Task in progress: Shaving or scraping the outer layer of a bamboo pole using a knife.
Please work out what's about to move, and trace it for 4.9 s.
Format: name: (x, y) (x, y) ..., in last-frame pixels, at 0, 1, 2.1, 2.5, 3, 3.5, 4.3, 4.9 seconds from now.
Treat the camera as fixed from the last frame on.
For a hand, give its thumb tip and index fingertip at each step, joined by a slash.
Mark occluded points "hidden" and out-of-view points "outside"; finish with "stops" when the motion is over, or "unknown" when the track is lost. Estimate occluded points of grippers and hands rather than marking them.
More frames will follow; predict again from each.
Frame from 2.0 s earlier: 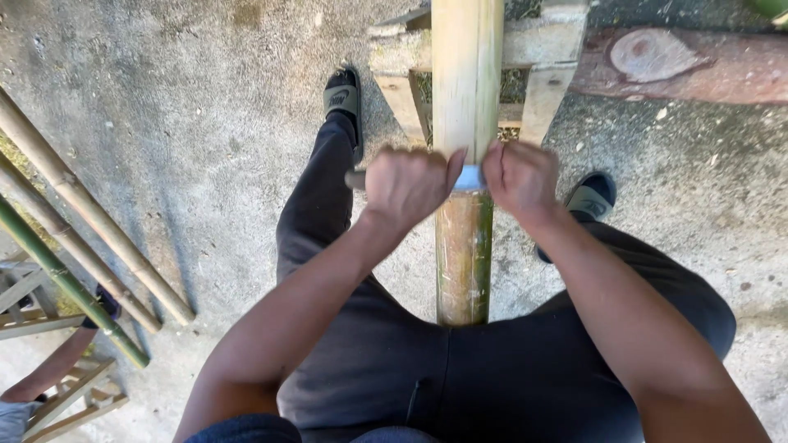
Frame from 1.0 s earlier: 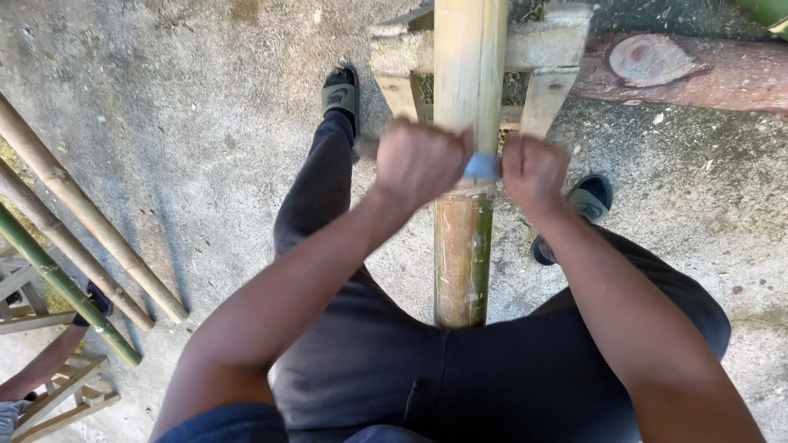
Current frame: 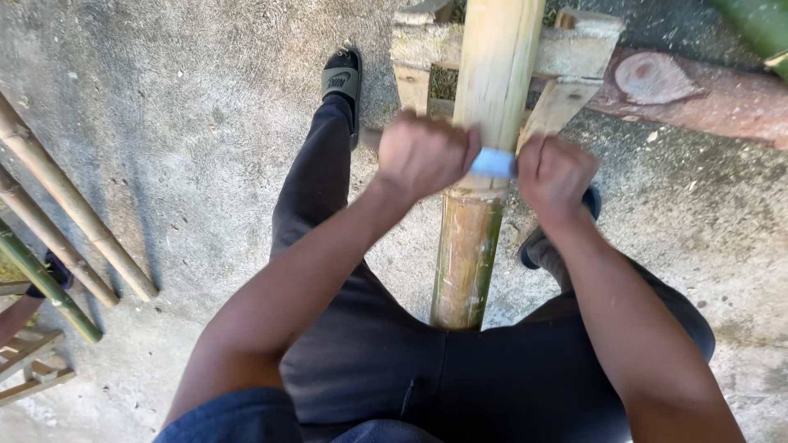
knife with dark wooden handle: (465, 158) (487, 148) (476, 154) (486, 156) (488, 147) (486, 163) stops
left hand: (479, 131)/(442, 158) (495, 124)/(463, 148) (507, 133)/(478, 159) (519, 130)/(488, 149) (507, 133)/(496, 140) (506, 145)/(496, 147) (507, 148)/(494, 147) (512, 139)/(495, 149)
right hand: (538, 133)/(532, 165) (554, 124)/(552, 152) (540, 118)/(528, 151) (550, 126)/(539, 160) (553, 120)/(544, 147) (536, 142)/(545, 145) (546, 138)/(530, 164) (540, 150)/(541, 162)

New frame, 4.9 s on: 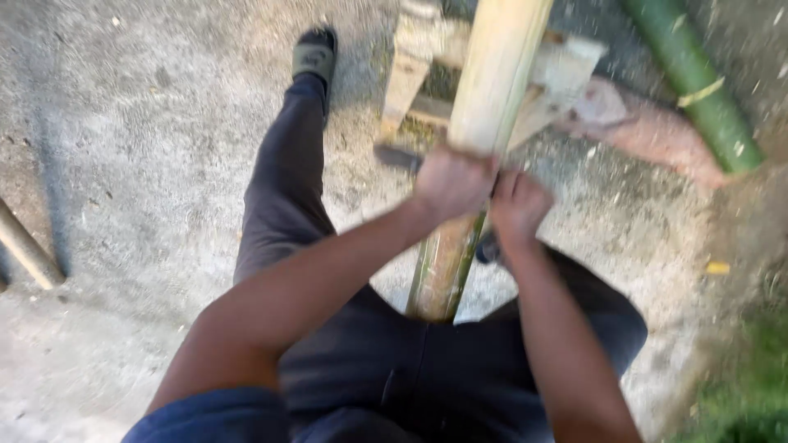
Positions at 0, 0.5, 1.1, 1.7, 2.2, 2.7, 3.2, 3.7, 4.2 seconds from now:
knife with dark wooden handle: (463, 174) (474, 156) (478, 152) (496, 169) (491, 164) (490, 154) (494, 186) (457, 164) (456, 162)
left hand: (491, 157)/(474, 164) (500, 155)/(484, 152) (500, 155)/(481, 158) (503, 174)/(492, 166) (507, 166)/(496, 158) (515, 156)/(500, 155) (513, 184)/(496, 186) (473, 135)/(453, 165) (469, 141)/(445, 168)
right hand: (512, 168)/(509, 179) (523, 142)/(511, 170) (528, 143)/(514, 168) (517, 156)/(512, 172) (525, 154)/(518, 183) (536, 146)/(519, 171) (531, 170)/(523, 197) (505, 136)/(510, 164) (506, 132)/(509, 164)

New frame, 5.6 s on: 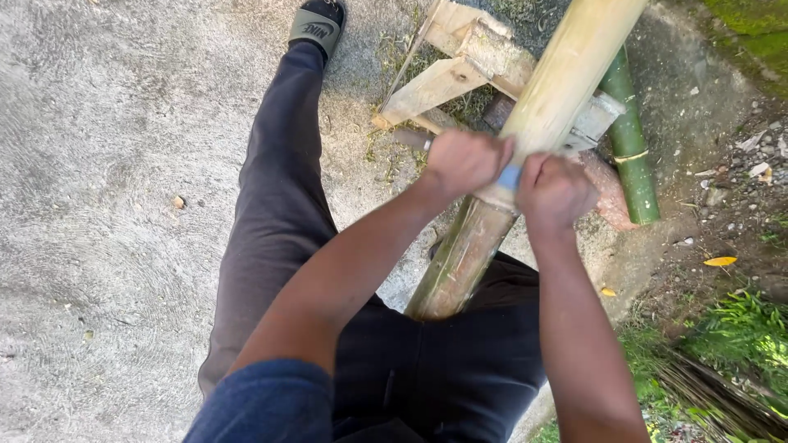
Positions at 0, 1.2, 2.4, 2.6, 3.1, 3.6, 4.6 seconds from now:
knife with dark wooden handle: (490, 169) (476, 202) (491, 170) (477, 206) (489, 170) (489, 185) (487, 170)
left hand: (508, 148)/(478, 171) (495, 177)/(464, 202) (508, 152)/(479, 175) (492, 182)/(466, 202) (506, 144)/(483, 163) (504, 158)/(479, 176) (508, 146)/(476, 167)
right hand: (545, 149)/(537, 179) (524, 178)/(520, 207) (541, 146)/(540, 179) (525, 181)/(524, 209) (543, 148)/(540, 177) (538, 160)/(538, 184) (536, 153)/(535, 182)

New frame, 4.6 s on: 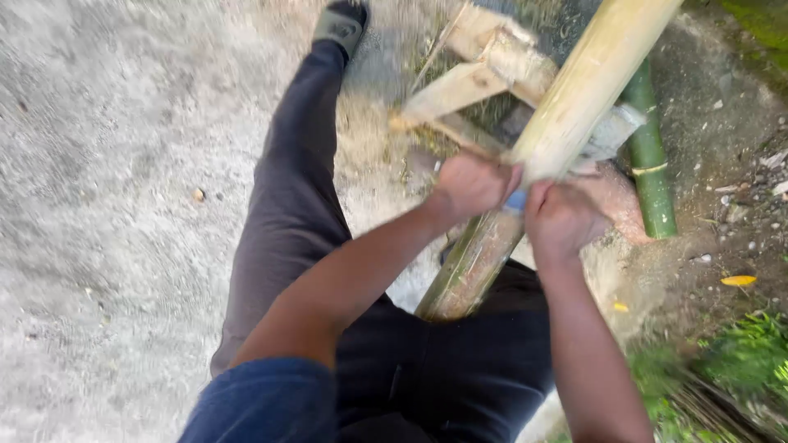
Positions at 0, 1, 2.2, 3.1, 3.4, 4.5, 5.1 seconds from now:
knife with dark wooden handle: (500, 192) (668, 214) (624, 217) (564, 217) (562, 214) (588, 213) (594, 214)
thick partly scraped bamboo pole: (552, 138) (552, 138) (517, 72) (562, 123) (577, 135) (563, 119) (588, 130)
left hand: (521, 170)/(489, 189) (676, 241)/(638, 235) (460, 115)/(418, 100) (504, 253)/(480, 192) (509, 255)/(474, 175) (496, 114)/(487, 113) (520, 129)/(517, 121)
right hand: (548, 178)/(545, 207) (606, 227)/(575, 219) (609, 207)/(602, 210) (562, 201)/(565, 199) (563, 202)/(569, 200) (558, 215)/(559, 211) (565, 221)/(565, 216)

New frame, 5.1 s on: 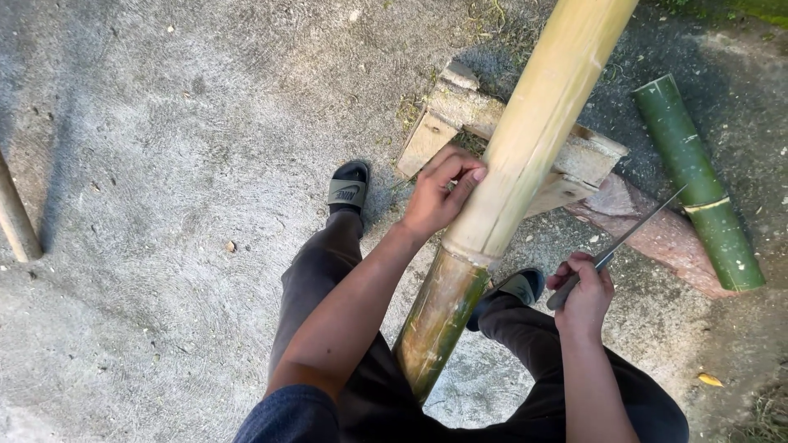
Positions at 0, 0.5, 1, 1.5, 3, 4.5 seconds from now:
knife with dark wooden handle: (608, 252) (661, 239) (577, 176) (509, 207) (532, 166) (521, 175)
thick partly scraped bamboo pole: (512, 172) (512, 172) (483, 179) (500, 153) (517, 156) (535, 150)
left hand: (484, 176)/(484, 168) (473, 162)/(457, 193) (508, 261)/(512, 212) (503, 279)/(523, 255) (505, 285)/(527, 261) (502, 285)/(525, 258)
right hand: (576, 261)/(576, 255) (608, 260)/(625, 256) (585, 203)/(617, 206) (508, 220)/(548, 209) (532, 176)/(573, 170) (524, 188)/(566, 182)

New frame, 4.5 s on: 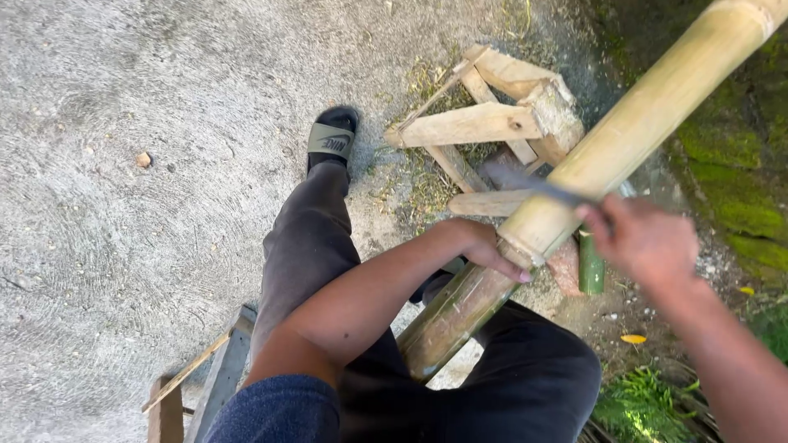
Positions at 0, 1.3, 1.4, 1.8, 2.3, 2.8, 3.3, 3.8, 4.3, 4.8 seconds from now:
knife with dark wooden handle: (574, 199) (517, 273) (537, 276) (578, 258) (560, 243) (535, 256) (529, 254) (529, 257) (519, 255) (517, 256)
thick partly scraped bamboo pole: (584, 180) (595, 187) (589, 188) (580, 180) (580, 180) (592, 184) (539, 167) (542, 170) (547, 175) (547, 175)
left hand: (525, 290)/(516, 262) (602, 219)/(634, 163) (633, 195)/(663, 118) (506, 220)/(467, 219) (551, 262)/(582, 238) (584, 215)/(589, 167) (574, 162)/(534, 111) (604, 99)/(531, 116) (635, 88)/(578, 65) (605, 61)/(560, 58)
right hand: (580, 213)/(610, 219) (509, 270)/(503, 280) (525, 273)/(520, 277) (559, 274)/(566, 274) (545, 265)/(565, 257) (535, 260)/(521, 262) (532, 260)/(518, 255) (530, 257)/(520, 257) (522, 254)/(511, 255) (521, 254)/(510, 255)

